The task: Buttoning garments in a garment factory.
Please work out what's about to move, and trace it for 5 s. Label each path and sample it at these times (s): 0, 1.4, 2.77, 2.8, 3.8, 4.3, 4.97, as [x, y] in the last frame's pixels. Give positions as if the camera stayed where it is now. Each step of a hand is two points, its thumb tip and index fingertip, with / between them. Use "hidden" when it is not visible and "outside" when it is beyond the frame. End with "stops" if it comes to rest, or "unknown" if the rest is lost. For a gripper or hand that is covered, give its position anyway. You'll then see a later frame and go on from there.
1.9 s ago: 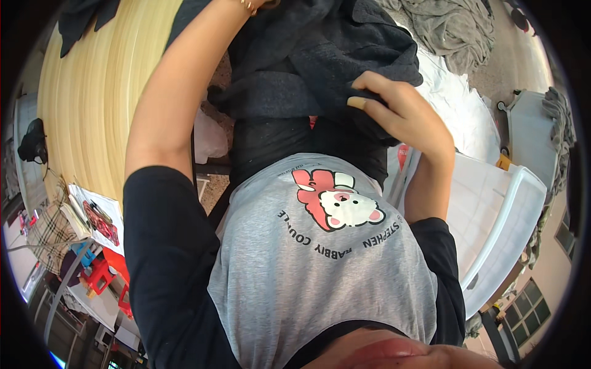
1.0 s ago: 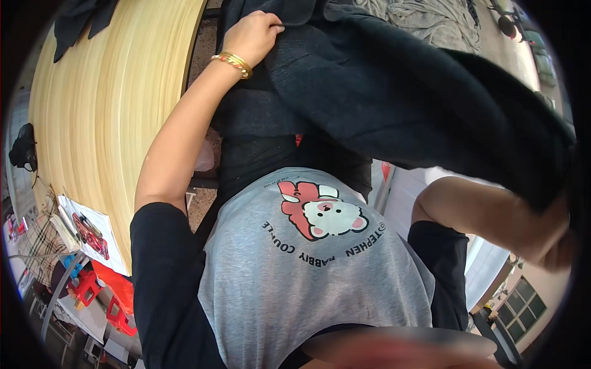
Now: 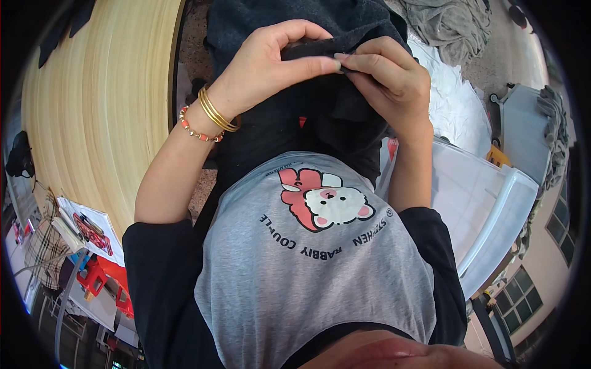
dark charcoal buttoned garment: [319, 48] [317, 92] [322, 75] [320, 75] [322, 84] [319, 73] [317, 79]
left hand: [329, 60]/[330, 46] [274, 31]/[273, 22] [232, 53]/[235, 51] [229, 52]/[234, 50] [339, 62]/[338, 61] [345, 84]/[329, 41] [329, 70]/[328, 43]
right hand: [350, 71]/[345, 59] [363, 89]/[367, 55] [441, 109]/[432, 88] [440, 110]/[433, 91] [363, 90]/[362, 85] [360, 80]/[364, 72] [337, 76]/[349, 51]

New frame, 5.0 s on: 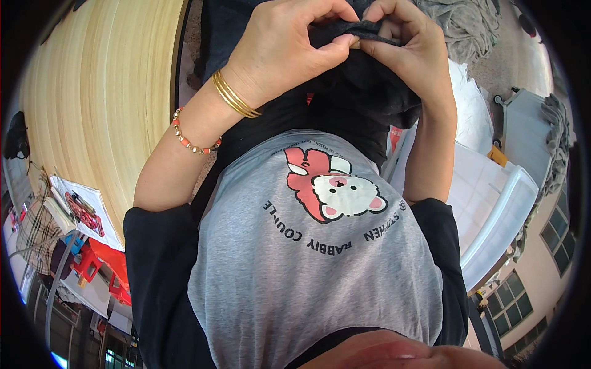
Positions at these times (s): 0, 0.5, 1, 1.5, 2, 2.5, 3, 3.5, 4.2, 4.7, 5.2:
dark charcoal buttoned garment: [337, 46] [345, 53] [347, 52] [345, 50] [357, 39] [343, 59] [343, 52] [339, 51] [336, 55] stops
left hand: [350, 39]/[350, 13] [346, 38]/[347, 24] [316, 11]/[323, 6] [229, 44]/[231, 37] outside [280, 25]/[293, 12] [350, 74]/[351, 35] [357, 63]/[344, 36] [336, 71]/[342, 42] [331, 55]/[342, 41] [269, 50]/[268, 40]
right hand: [358, 45]/[373, 20] [354, 45]/[375, 38] [385, 105]/[387, 97] [452, 109]/[451, 78] [525, 92]/[557, 129] [388, 113]/[375, 100] [383, 76]/[383, 59] [374, 69]/[385, 56] [361, 74]/[372, 49] [357, 78]/[362, 45] [426, 90]/[423, 77]

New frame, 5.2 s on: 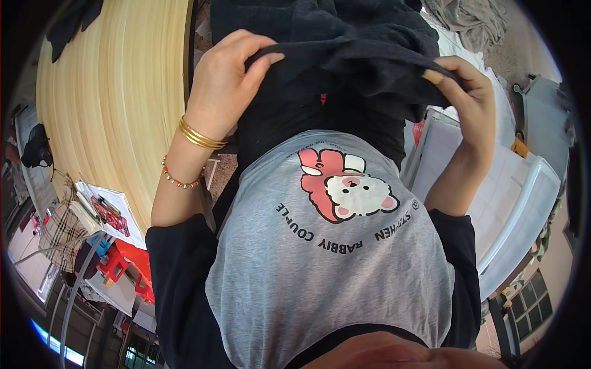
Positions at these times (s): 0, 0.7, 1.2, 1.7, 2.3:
dark charcoal buttoned garment: [332, 51] [350, 52] [326, 43] [311, 52] [330, 57]
left hand: [272, 55]/[270, 46] [329, 62]/[330, 40] [351, 100]/[353, 60] [331, 86]/[328, 49] [349, 73]/[349, 54]
right hand: [432, 79]/[427, 65] [352, 143]/[335, 122] [372, 91]/[361, 76] [352, 77]/[343, 49] [367, 75]/[367, 55]

